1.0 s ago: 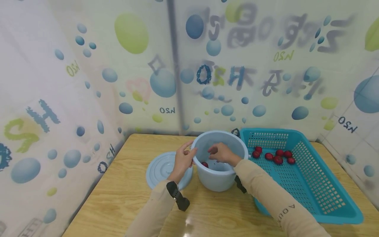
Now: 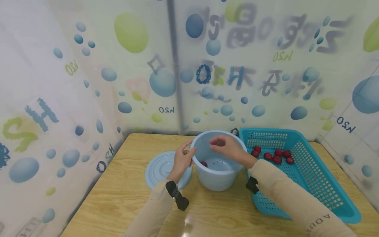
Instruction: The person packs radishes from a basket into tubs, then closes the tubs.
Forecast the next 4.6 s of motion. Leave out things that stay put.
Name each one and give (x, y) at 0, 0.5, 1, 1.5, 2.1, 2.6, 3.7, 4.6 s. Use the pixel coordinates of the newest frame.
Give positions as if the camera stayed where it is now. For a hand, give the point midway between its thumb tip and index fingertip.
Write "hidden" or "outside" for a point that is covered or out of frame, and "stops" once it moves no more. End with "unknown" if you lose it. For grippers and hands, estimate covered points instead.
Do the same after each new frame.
right hand: (207, 145) (221, 143) (246, 141) (268, 142) (278, 147) (280, 154) (277, 158) (276, 160)

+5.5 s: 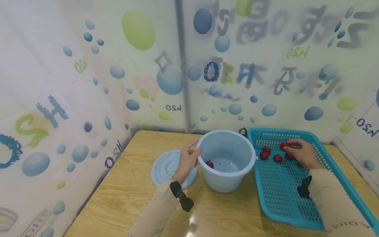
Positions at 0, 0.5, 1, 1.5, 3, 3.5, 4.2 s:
red radish: (284, 146) (278, 134) (263, 132) (236, 140) (214, 144) (211, 145) (211, 153)
right hand: (284, 144) (278, 134) (262, 131) (235, 139) (211, 143) (208, 145) (208, 153)

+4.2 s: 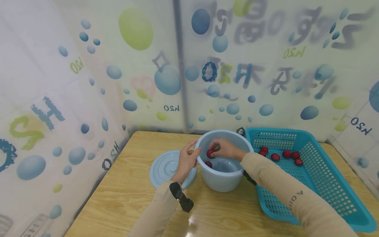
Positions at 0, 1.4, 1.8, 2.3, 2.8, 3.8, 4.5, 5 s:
red radish: (211, 153) hidden (223, 162) stops
right hand: (207, 153) (216, 157) (216, 154) (224, 143) (250, 132) (274, 140) (276, 151) (274, 154)

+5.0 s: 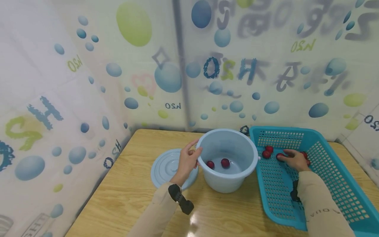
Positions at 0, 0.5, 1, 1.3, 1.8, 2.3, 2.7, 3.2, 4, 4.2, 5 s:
red radish: (280, 157) (280, 157) (281, 156) (283, 155) (284, 144) (273, 136) (258, 135) (227, 138) (218, 138) (217, 139) (216, 147)
right hand: (279, 154) (279, 155) (280, 157) (282, 155) (283, 142) (272, 135) (255, 132) (225, 135) (215, 135) (215, 137) (213, 146)

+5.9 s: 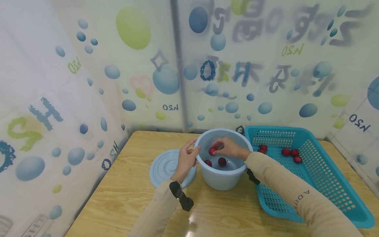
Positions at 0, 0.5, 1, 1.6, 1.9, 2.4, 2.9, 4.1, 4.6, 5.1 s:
red radish: (213, 151) (213, 157) (222, 162) (233, 168) stops
right hand: (209, 150) (210, 156) (211, 155) (209, 144) (215, 141) (233, 133) (258, 131) (260, 148) (259, 151) (258, 152)

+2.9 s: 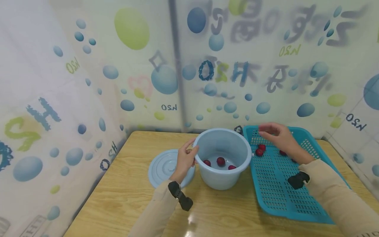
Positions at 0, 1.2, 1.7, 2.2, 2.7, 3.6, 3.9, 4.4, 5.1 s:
red radish: (259, 153) (259, 153) (259, 151) (259, 152) (259, 152) (263, 143) (260, 141) (251, 133) (227, 140)
right hand: (256, 130) (258, 148) (257, 151) (257, 152) (257, 153) (257, 143) (255, 139) (247, 131) (222, 138)

